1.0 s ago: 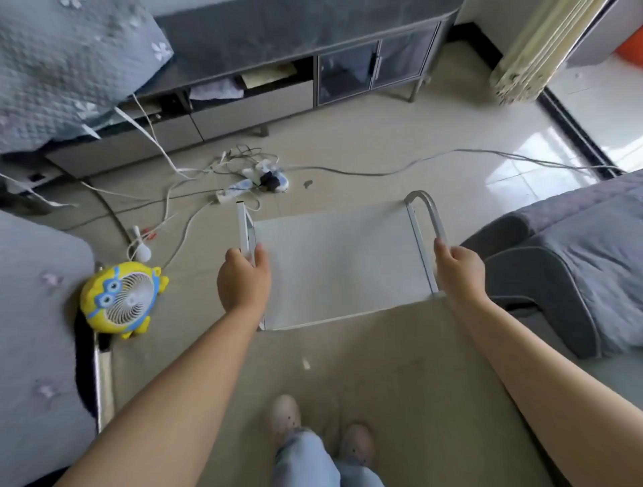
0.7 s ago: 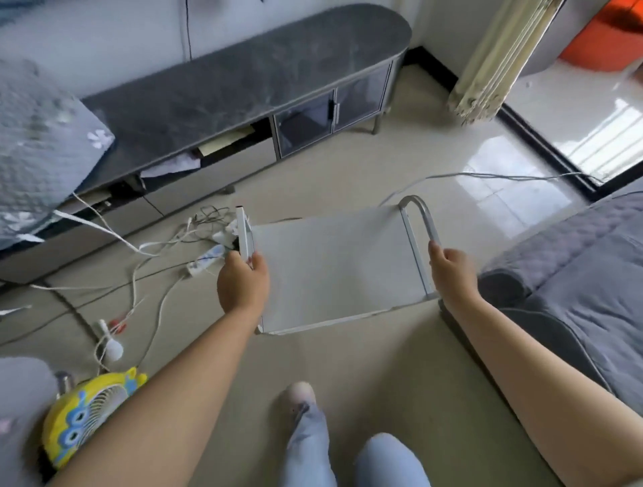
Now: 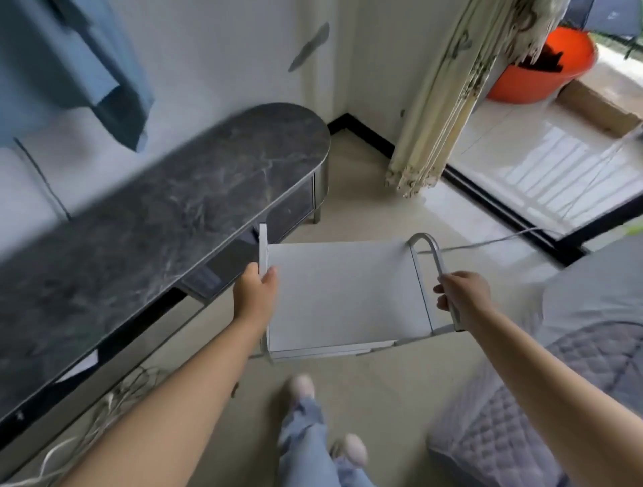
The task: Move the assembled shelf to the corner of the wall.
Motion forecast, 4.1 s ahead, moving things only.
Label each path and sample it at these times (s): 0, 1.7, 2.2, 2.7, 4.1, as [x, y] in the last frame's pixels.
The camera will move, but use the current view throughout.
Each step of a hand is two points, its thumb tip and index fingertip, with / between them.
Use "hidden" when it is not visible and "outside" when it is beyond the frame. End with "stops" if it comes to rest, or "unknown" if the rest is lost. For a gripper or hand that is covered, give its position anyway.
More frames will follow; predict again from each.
white shelf with metal handles: [347, 295] [376, 99] [379, 95] [377, 99] [349, 67]
left hand: [268, 265]/[267, 277] [345, 84]/[340, 85] [381, 122]/[380, 137] [396, 127]/[396, 136] [313, 71]/[307, 70]
right hand: [442, 286]/[438, 289] [418, 107]/[425, 115] [359, 76]/[344, 64] [354, 73]/[351, 74] [380, 45]/[382, 53]

